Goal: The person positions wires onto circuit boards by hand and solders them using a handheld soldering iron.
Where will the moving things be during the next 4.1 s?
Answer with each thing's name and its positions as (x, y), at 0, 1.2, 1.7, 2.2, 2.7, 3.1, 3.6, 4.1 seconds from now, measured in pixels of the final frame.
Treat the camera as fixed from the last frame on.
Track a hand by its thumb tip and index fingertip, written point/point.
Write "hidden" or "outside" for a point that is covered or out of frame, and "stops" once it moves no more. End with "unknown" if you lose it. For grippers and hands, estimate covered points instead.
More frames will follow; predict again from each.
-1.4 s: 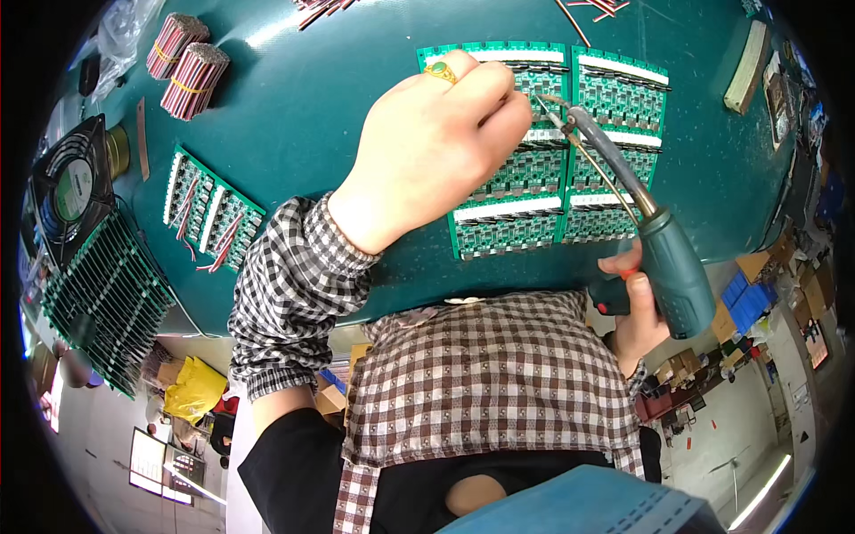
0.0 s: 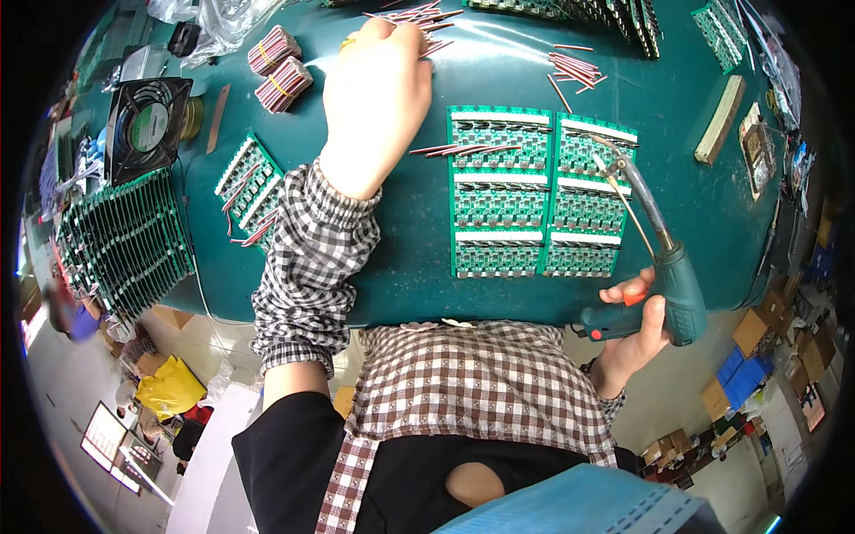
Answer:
teal soldering gun: (673, 270) (677, 266) (675, 263) (670, 270) (659, 272) (652, 269) (646, 266) (644, 265)
left hand: (429, 64)/(421, 53) (514, 144)/(509, 134) (488, 162)/(508, 150) (500, 174)/(523, 157) (502, 171)/(522, 157) (501, 171)/(522, 157) (502, 169)/(525, 156) (506, 163)/(530, 153)
right hand: (654, 297)/(648, 268) (659, 296)/(652, 266) (657, 294)/(650, 264) (651, 297)/(650, 264) (639, 301)/(642, 267) (629, 299)/(636, 265) (625, 297)/(631, 266) (622, 298)/(629, 266)

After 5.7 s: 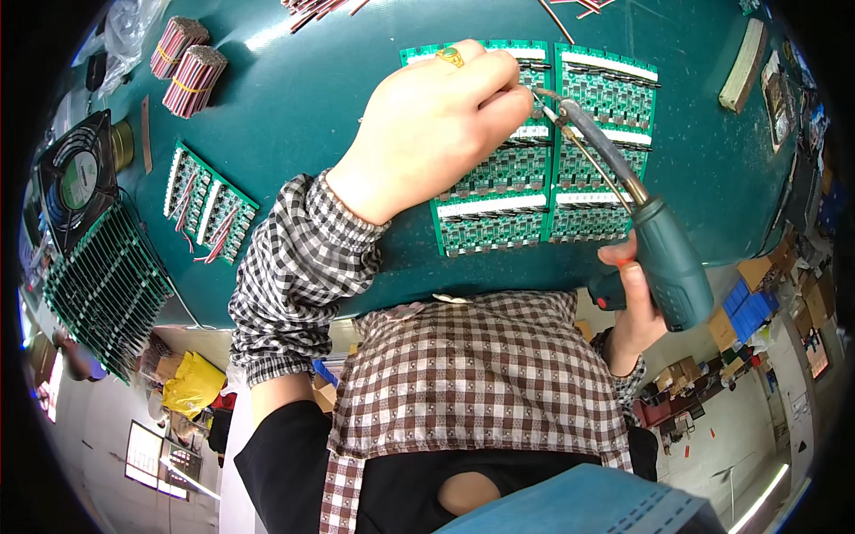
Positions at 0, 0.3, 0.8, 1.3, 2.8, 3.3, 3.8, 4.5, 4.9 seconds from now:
teal soldering gun: (655, 227) (658, 229) (654, 227) (658, 230) (658, 231) (657, 231) (653, 230) (683, 233) (694, 181)
right hand: (625, 264)/(639, 224) (621, 265)/(636, 237) (625, 265)/(639, 227) (628, 266)/(641, 228) (626, 270)/(639, 228) (625, 269)/(637, 229) (615, 267)/(633, 237) (658, 269)/(658, 230) (689, 208)/(672, 171)

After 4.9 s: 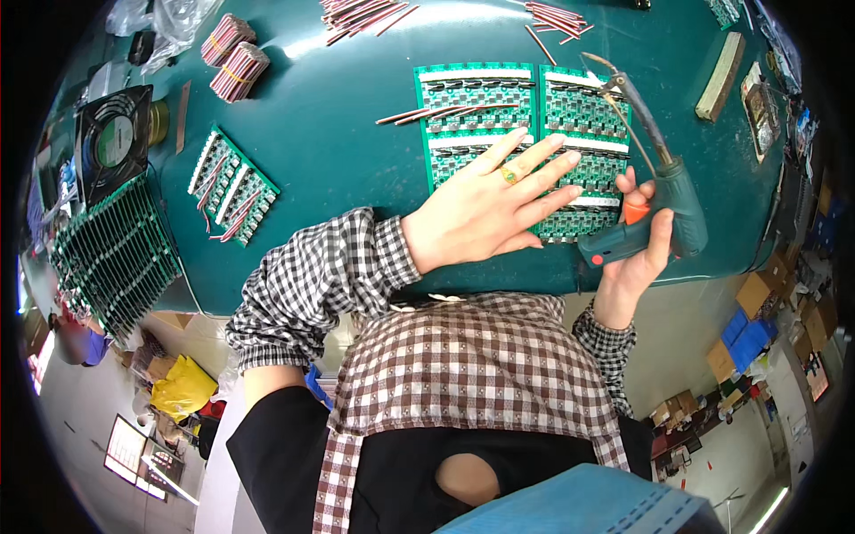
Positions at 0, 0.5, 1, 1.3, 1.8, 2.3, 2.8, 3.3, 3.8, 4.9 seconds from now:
teal soldering gun: (675, 187) (645, 188) (677, 187) (676, 193) (678, 199) (687, 215) (685, 217) (687, 230) (675, 243) (639, 239)
large green circuit board panel: (534, 155) (510, 160) (501, 166) stops
short red, white and black wire: (470, 108) (453, 109) (441, 122) (441, 122) (441, 122) (441, 122) (441, 122) hidden hidden hidden
short red, white and black wire: hidden hidden hidden hidden (394, 25) (432, 36) (458, 56) hidden hidden hidden
left hand: (537, 244)/(577, 191) (509, 240)/(549, 195) (501, 491)/outside (493, 409)/(539, 428) (395, 36)/(387, 25) (429, 34)/(413, 27) (440, 67)/(439, 50) (473, 143)/(498, 122) stops
right hand: (671, 212)/(654, 181) (628, 206)/(626, 175) (666, 205)/(652, 181) (665, 213)/(652, 187) (673, 224)/(653, 196) (678, 242)/(659, 210) (678, 247)/(660, 210) (677, 263)/(658, 223) (653, 279)/(655, 236) (601, 276)/(619, 249)

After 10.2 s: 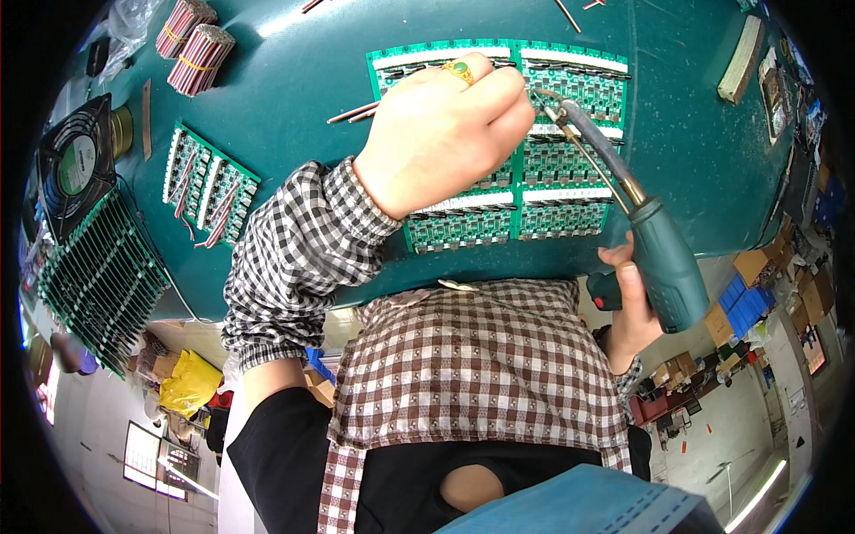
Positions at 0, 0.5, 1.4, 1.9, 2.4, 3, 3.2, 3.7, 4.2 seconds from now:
teal soldering gun: (652, 228) (649, 225) (651, 224) (792, 323) (780, 249) (660, 229) (657, 226) stops
right hand: (620, 261)/(637, 227) (618, 262)/(636, 226) (621, 260)/(635, 226) (779, 306)/(782, 290) (763, 244)/(759, 219) (633, 265)/(641, 223) (629, 263)/(638, 223) (623, 262)/(635, 226) (618, 263)/(631, 229)

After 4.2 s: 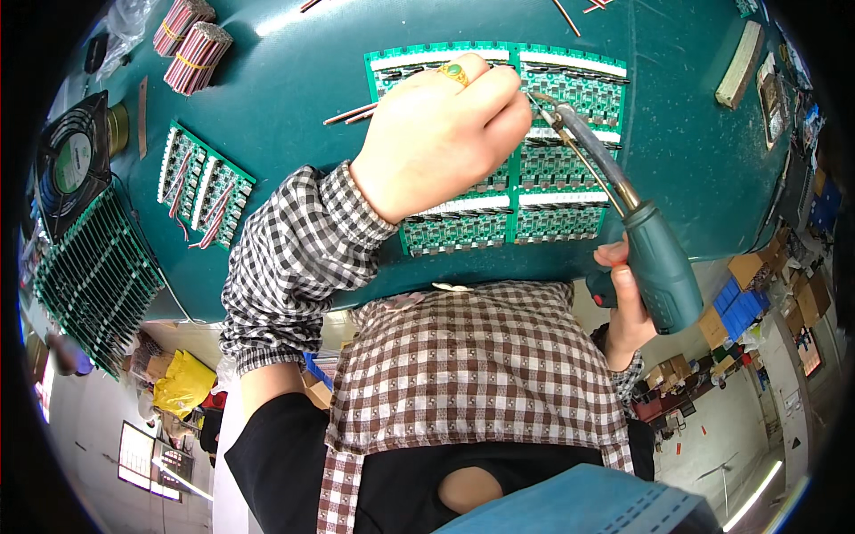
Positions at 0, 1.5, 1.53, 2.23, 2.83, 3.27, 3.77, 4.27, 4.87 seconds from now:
teal soldering gun: (648, 231) (649, 234) (648, 234) (646, 232) (642, 231) (645, 233) (641, 232) (648, 234) (680, 230)
right hand: (613, 266)/(626, 232) (614, 268)/(630, 231) (614, 268)/(630, 231) (612, 270)/(628, 231) (609, 267)/(629, 229) (610, 270)/(629, 233) (609, 269)/(627, 230) (614, 269)/(632, 231) (656, 264)/(655, 225)

